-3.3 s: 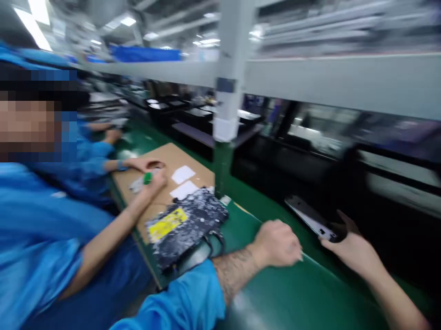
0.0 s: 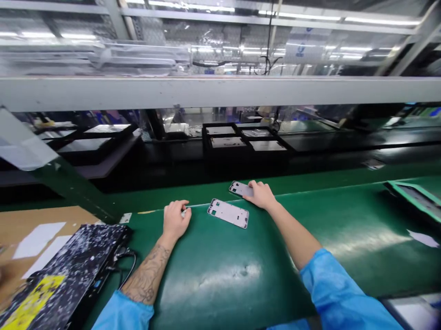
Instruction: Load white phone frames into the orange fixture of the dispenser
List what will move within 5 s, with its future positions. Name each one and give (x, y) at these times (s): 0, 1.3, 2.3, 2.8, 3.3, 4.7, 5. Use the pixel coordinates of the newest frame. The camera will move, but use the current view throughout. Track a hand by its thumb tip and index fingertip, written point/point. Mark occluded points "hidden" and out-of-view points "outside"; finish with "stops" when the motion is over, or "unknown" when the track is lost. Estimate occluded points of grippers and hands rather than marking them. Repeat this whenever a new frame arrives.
white phone frame: (228, 214) outside hidden hidden hidden hidden hidden
white phone frame: (242, 190) (280, 190) stops
right hand: (245, 195)/(249, 186) outside unknown

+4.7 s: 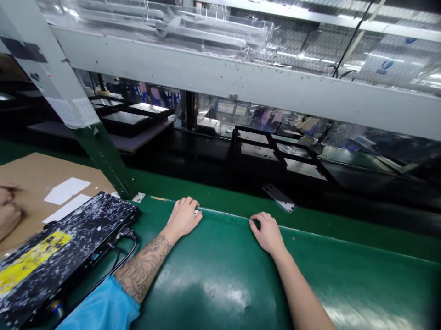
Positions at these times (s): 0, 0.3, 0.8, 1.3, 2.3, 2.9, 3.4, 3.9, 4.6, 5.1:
white phone frame: hidden hidden hidden hidden (161, 159) (161, 159) (161, 159) (161, 159) (161, 159) (171, 158)
small white cloth: (197, 213) (197, 213) (197, 211) (196, 212) (195, 214) (196, 213) (196, 212) (195, 214) (186, 214) (186, 214)
left hand: (199, 210)/(198, 208) (199, 211)/(198, 208) (199, 211)/(198, 208) (199, 212)/(198, 208) (199, 212)/(198, 208) (199, 212)/(198, 208) (199, 212)/(198, 208) (199, 212)/(198, 208) (214, 202)/(213, 189) (165, 164)/(162, 155)

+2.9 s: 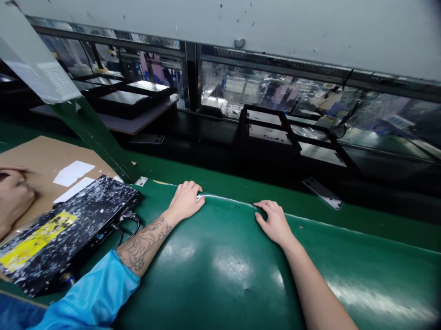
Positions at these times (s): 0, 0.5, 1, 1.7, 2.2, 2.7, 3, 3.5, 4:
white phone frame: (147, 139) (147, 139) (147, 139) (147, 139) (172, 141) (183, 148) (213, 179) (234, 237) (236, 242)
small white cloth: (199, 197) (199, 196) (198, 198) (189, 198) stops
left hand: (202, 196)/(201, 192) (202, 196)/(201, 192) (202, 196)/(201, 192) (218, 187)/(216, 174) (168, 147)/(164, 138) (175, 153)/(175, 145) (195, 190)/(202, 173) (211, 233)/(217, 197) (214, 252)/(223, 214)
right hand: (257, 212)/(253, 204) (257, 212)/(254, 208) (257, 212)/(254, 205) (256, 210)/(256, 204) (256, 208)/(256, 201) (257, 206)/(258, 199) (264, 204)/(263, 201) (254, 244)/(263, 220) (269, 234)/(269, 220)

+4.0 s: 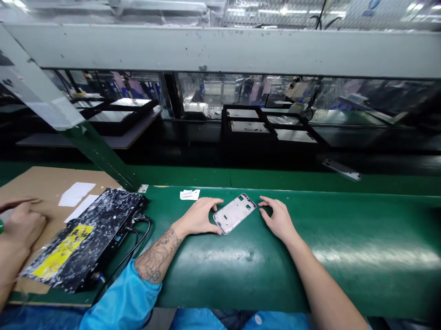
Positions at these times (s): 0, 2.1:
white phone frame: (234, 214) (244, 241)
left hand: (220, 231)/(222, 200) (224, 236)/(231, 212)

